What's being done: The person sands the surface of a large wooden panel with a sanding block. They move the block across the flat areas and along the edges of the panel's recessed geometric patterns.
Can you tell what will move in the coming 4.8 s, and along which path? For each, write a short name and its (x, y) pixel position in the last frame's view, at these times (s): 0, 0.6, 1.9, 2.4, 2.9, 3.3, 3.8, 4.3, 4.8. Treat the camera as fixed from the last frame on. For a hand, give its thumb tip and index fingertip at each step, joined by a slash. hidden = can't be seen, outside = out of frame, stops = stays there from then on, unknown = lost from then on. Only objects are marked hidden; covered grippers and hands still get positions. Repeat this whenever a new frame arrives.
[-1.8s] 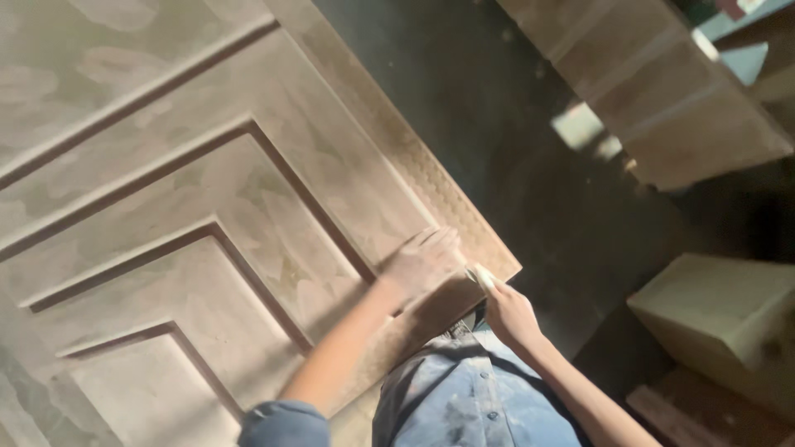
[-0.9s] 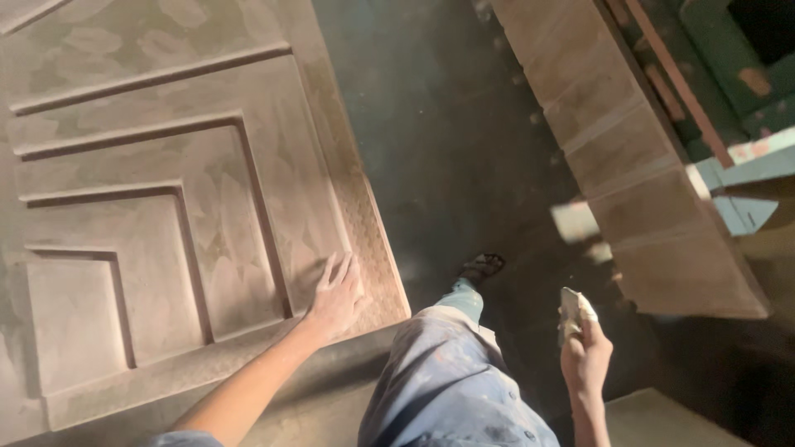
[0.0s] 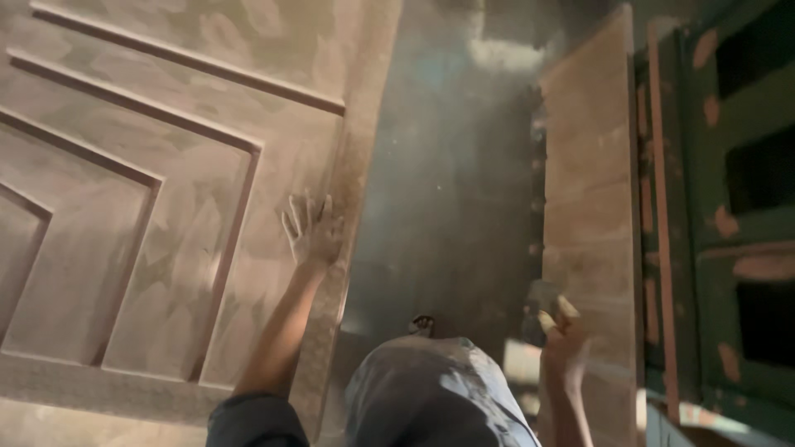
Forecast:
dark gray sanding block: (543, 310) (402, 129) outside outside outside outside (364, 33) (373, 20) (339, 51)
left hand: (341, 220)/(326, 196) (345, 139)/(332, 114) (320, 0)/outside outside outside (321, 0)/outside outside (321, 5)/outside (321, 9)/outside
right hand: (541, 317)/(546, 298) (406, 136)/(408, 124) outside outside outside outside (353, 46)/(359, 21) (373, 26)/(385, 10) (339, 61)/(335, 56)

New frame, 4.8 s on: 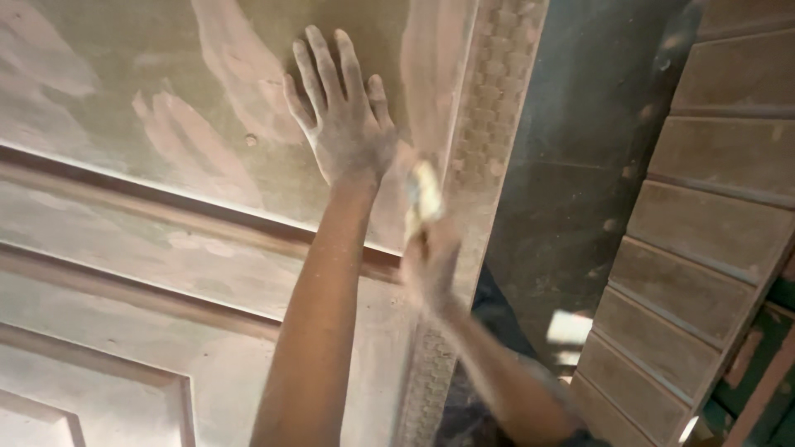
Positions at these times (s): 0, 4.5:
dark gray sanding block: (419, 192) (444, 145)
left hand: (373, 83)/(336, 37) (355, 88)/(348, 65)
right hand: (419, 216)/(414, 215) (398, 175)/(418, 138)

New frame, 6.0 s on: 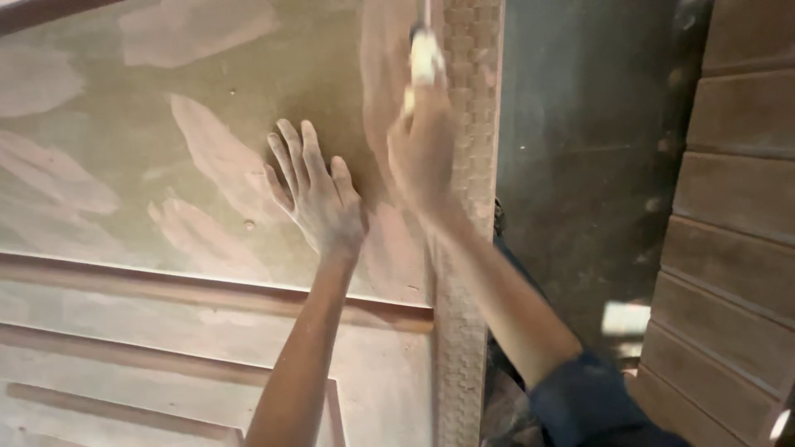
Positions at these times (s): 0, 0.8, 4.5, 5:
dark gray sanding block: (420, 45) (418, 44) (432, 254) (432, 306)
right hand: (413, 99)/(415, 64) (414, 83)/(408, 14) (429, 283)/(439, 245) unknown

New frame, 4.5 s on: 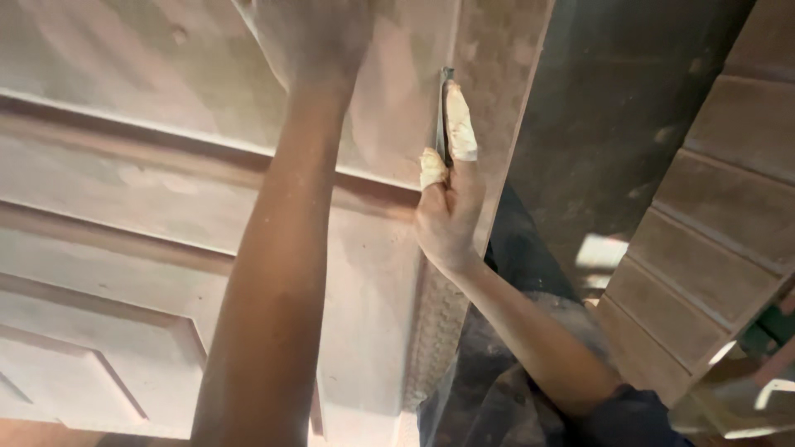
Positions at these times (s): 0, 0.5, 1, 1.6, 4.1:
dark gray sanding block: (443, 114) (434, 187) (426, 249) (685, 229) hidden

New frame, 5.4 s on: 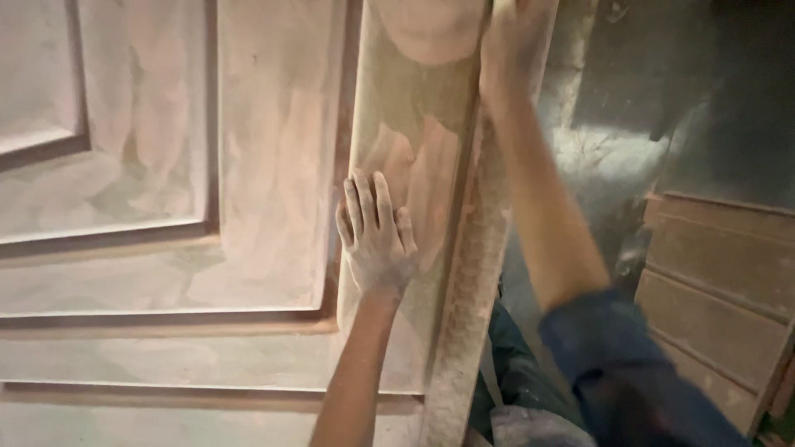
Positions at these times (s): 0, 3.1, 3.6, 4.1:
right hand: (504, 35)/(499, 24) (404, 356)/(419, 334) (380, 362)/(405, 335) (386, 348)/(403, 317)

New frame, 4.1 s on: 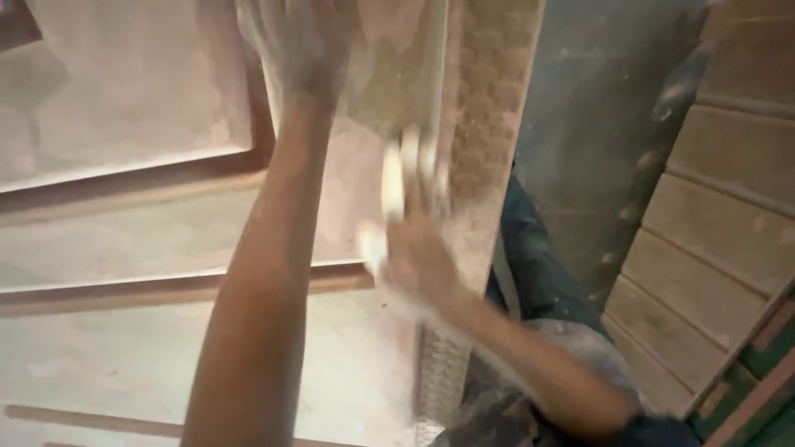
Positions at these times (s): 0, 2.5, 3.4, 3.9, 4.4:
dark gray sanding block: (419, 171) hidden outside outside hidden
right hand: (369, 204)/(388, 158) outside outside outside outside

